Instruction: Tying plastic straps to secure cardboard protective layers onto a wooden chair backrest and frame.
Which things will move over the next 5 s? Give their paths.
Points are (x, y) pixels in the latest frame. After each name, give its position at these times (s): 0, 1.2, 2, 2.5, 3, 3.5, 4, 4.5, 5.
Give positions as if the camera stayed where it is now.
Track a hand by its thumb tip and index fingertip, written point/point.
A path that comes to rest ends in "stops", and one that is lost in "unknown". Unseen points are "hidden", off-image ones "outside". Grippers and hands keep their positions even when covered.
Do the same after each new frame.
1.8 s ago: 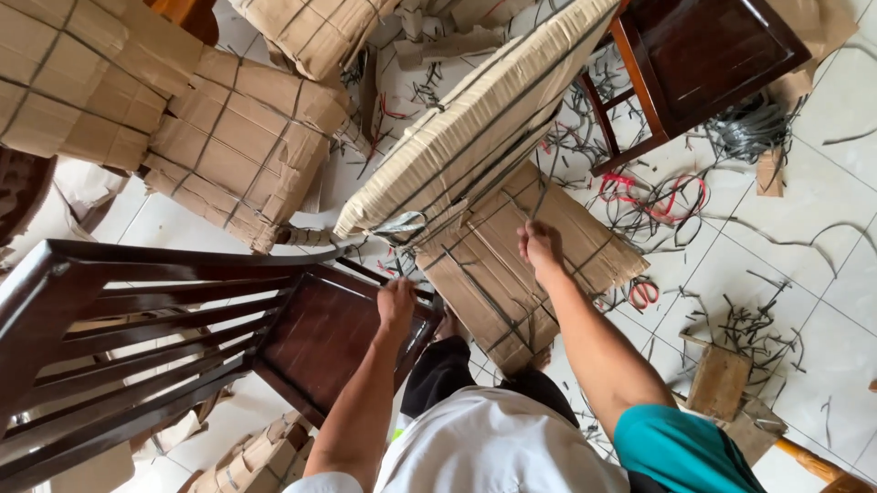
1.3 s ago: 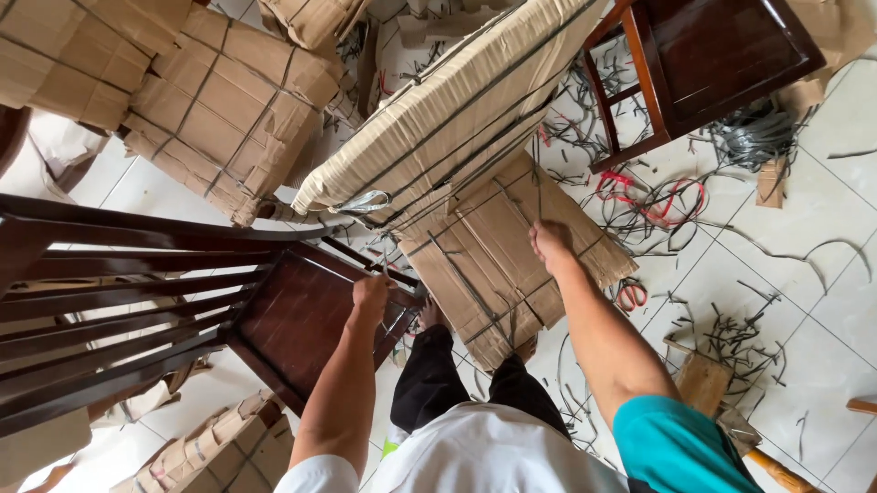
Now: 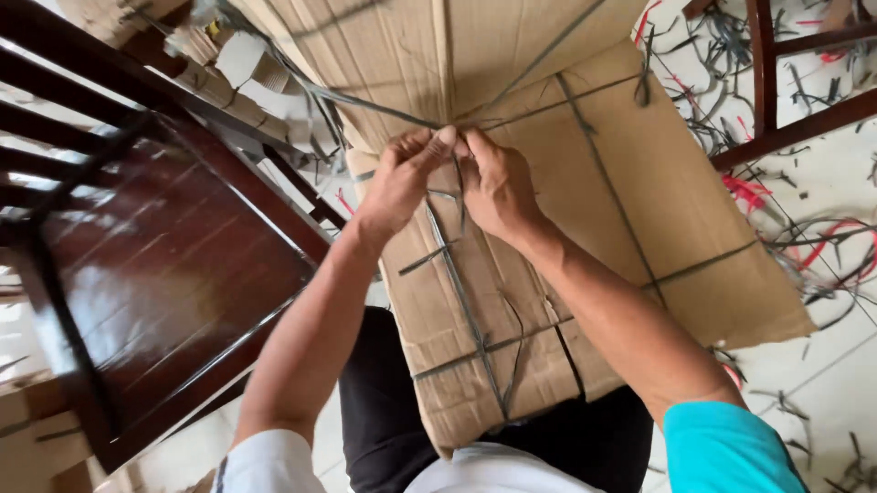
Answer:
grey plastic strap: (504, 90) (400, 113) (434, 119) (426, 125) (425, 132) (434, 124) (437, 125) (436, 120) (428, 120)
left hand: (460, 124)/(467, 148) (323, 133)/(332, 147) (343, 171)/(354, 147) (332, 181)/(337, 161) (303, 153)/(319, 141) (327, 155)/(273, 112) (343, 188)/(317, 129) (324, 141)/(300, 119) (315, 171)/(314, 134)
right hand: (466, 154)/(460, 155) (360, 169)/(354, 173) (354, 157)/(371, 184) (347, 165)/(342, 163) (338, 179)/(349, 181) (341, 181)/(353, 195) (336, 184)/(345, 194) (332, 174)/(338, 187) (328, 174)/(339, 192)

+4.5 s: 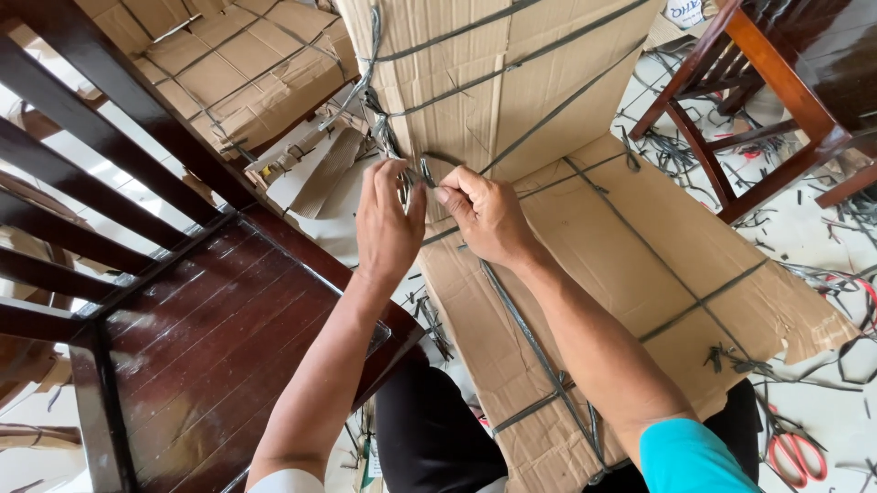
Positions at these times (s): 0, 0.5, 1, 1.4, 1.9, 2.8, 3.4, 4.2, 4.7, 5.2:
grey plastic strap: (518, 142) (515, 139) (514, 143) (516, 145) (501, 128) (463, 128) (475, 121) (466, 127) (476, 129) (461, 131)
left hand: (417, 181)/(405, 159) (414, 200)/(413, 173) (426, 170)/(417, 183) (428, 189)/(435, 173) (376, 149)/(385, 181) (347, 117)/(354, 147) (370, 110)/(376, 141) (362, 105)/(373, 132) (374, 127)/(374, 144) (405, 156)/(387, 157)
right hand: (438, 189)/(441, 202) (439, 186)/(444, 203) (436, 187)/(445, 204) (435, 194)/(441, 209) (445, 184)/(445, 163) (481, 136)/(471, 166) (425, 158)/(426, 164) (413, 179)/(414, 198) (442, 163)/(438, 182) (439, 164)/(424, 180)

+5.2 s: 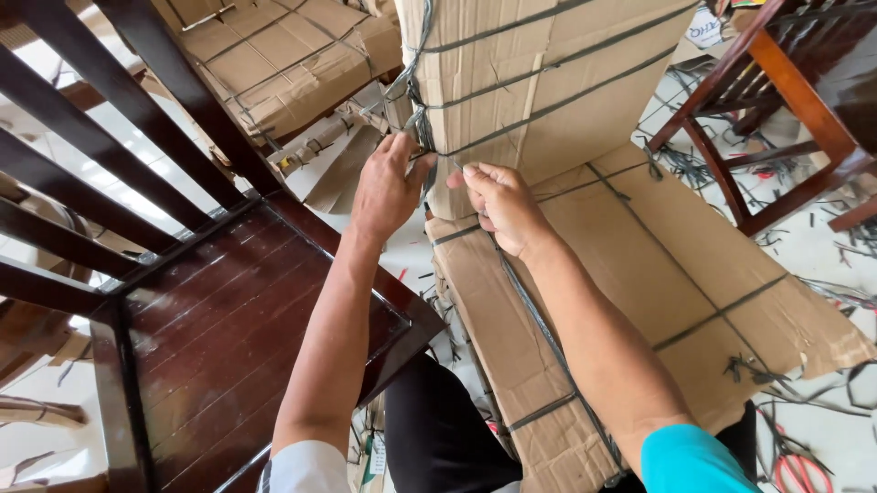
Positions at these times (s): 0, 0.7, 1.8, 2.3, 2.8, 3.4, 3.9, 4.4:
left hand: (433, 157)/(416, 157) (442, 167)/(433, 185) (463, 169)/(454, 172) (431, 175)/(432, 175) (429, 173)/(433, 186) (440, 169)/(434, 175) (430, 173)/(428, 169) (418, 175)/(405, 145)
right hand: (468, 166)/(451, 181) (443, 199)/(438, 216) (439, 198)/(440, 199) (450, 219)/(445, 228) (446, 219)/(442, 228) (449, 197)/(441, 200) (461, 180)/(455, 187) (457, 174)/(442, 161)

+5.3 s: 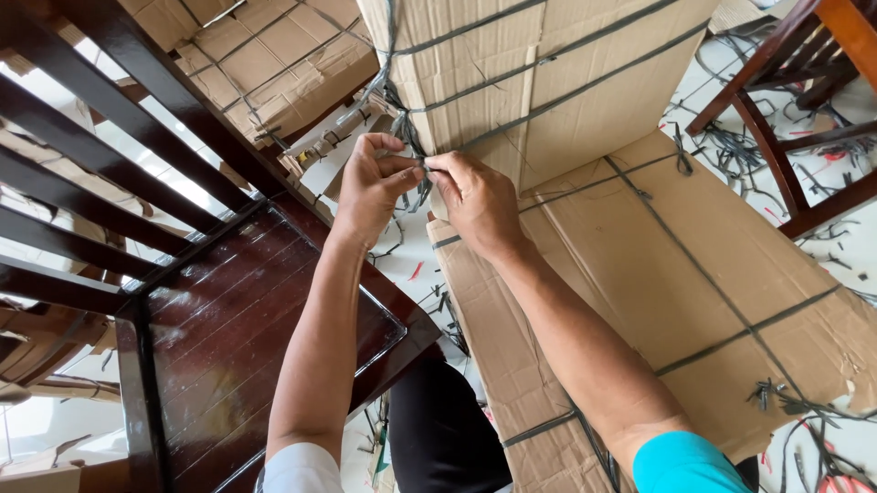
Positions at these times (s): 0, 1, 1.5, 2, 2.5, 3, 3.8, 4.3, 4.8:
grey plastic strap: (493, 131) (509, 122) (498, 127) (491, 127) (497, 125) (495, 128) (483, 135) hidden hidden
left hand: (423, 170)/(402, 144) (398, 148)/(391, 179) (388, 138)/(396, 157) (383, 142)/(392, 155) (385, 130)/(397, 150) (378, 133)/(384, 157) (409, 145)/(408, 136) unknown
right hand: (434, 171)/(425, 162) (449, 154)/(462, 149) (436, 155)/(436, 137) (416, 162)/(403, 148) (421, 158)/(417, 166) (448, 167)/(419, 149) (707, 402)/(702, 368) (721, 424)/(696, 409) (787, 480)/(771, 463)

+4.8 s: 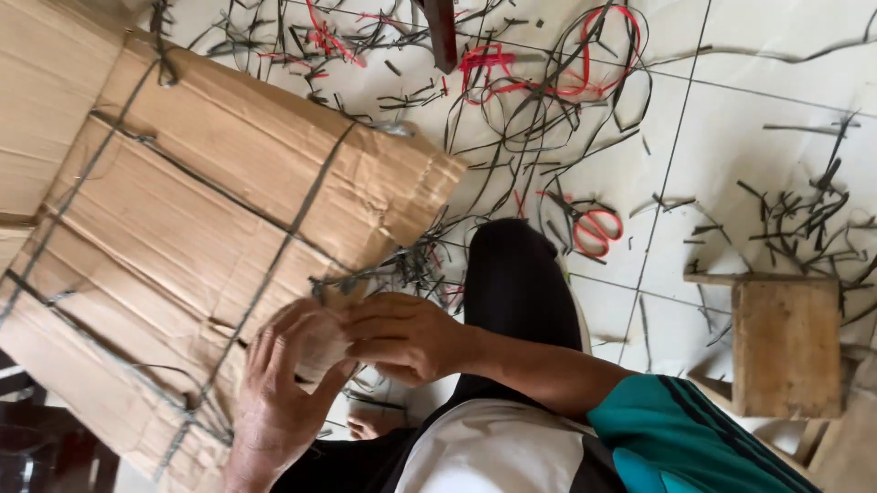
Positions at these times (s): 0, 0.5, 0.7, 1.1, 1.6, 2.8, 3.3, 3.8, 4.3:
grey plastic strap: (582, 157) (582, 157) (566, 163) (567, 157) (517, 188) (194, 397) outside outside hidden
left hand: (349, 355)/(321, 312) (375, 299)/(334, 256) (376, 289)/(335, 250) (369, 295)/(344, 262) (371, 287)/(341, 256) outside (266, 447)/(185, 409) outside unknown
right hand: (366, 356)/(351, 349) (537, 203)/(549, 206) (541, 218)/(543, 222) (561, 207)/(558, 207) (543, 217)/(536, 220) (485, 223)/(485, 219) (313, 361)/(322, 355) (148, 348)/(172, 351) unknown

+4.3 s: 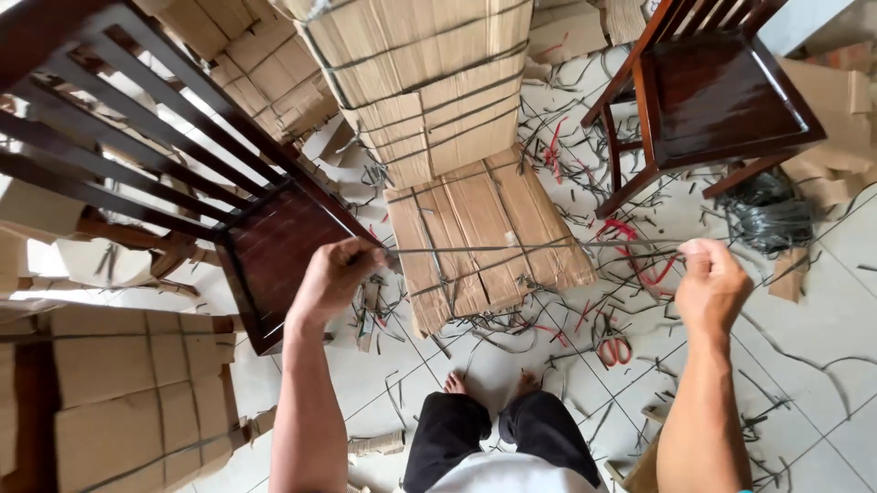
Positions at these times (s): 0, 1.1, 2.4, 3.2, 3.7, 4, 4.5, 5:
grey plastic strap: (528, 248) outside outside outside outside (521, 72) (521, 101) (525, 80)
left hand: (383, 255)/(386, 267) outside outside (292, 19)/(298, 31) (294, 45)/(300, 61) (306, 123)/(314, 131) (312, 113)/(320, 119) (324, 99)/(328, 105)
right hand: (700, 253)/(683, 249) (650, 71)/(631, 77) outside outside outside (542, 94)/(530, 97) (534, 138)/(522, 143) (544, 111)/(533, 115)

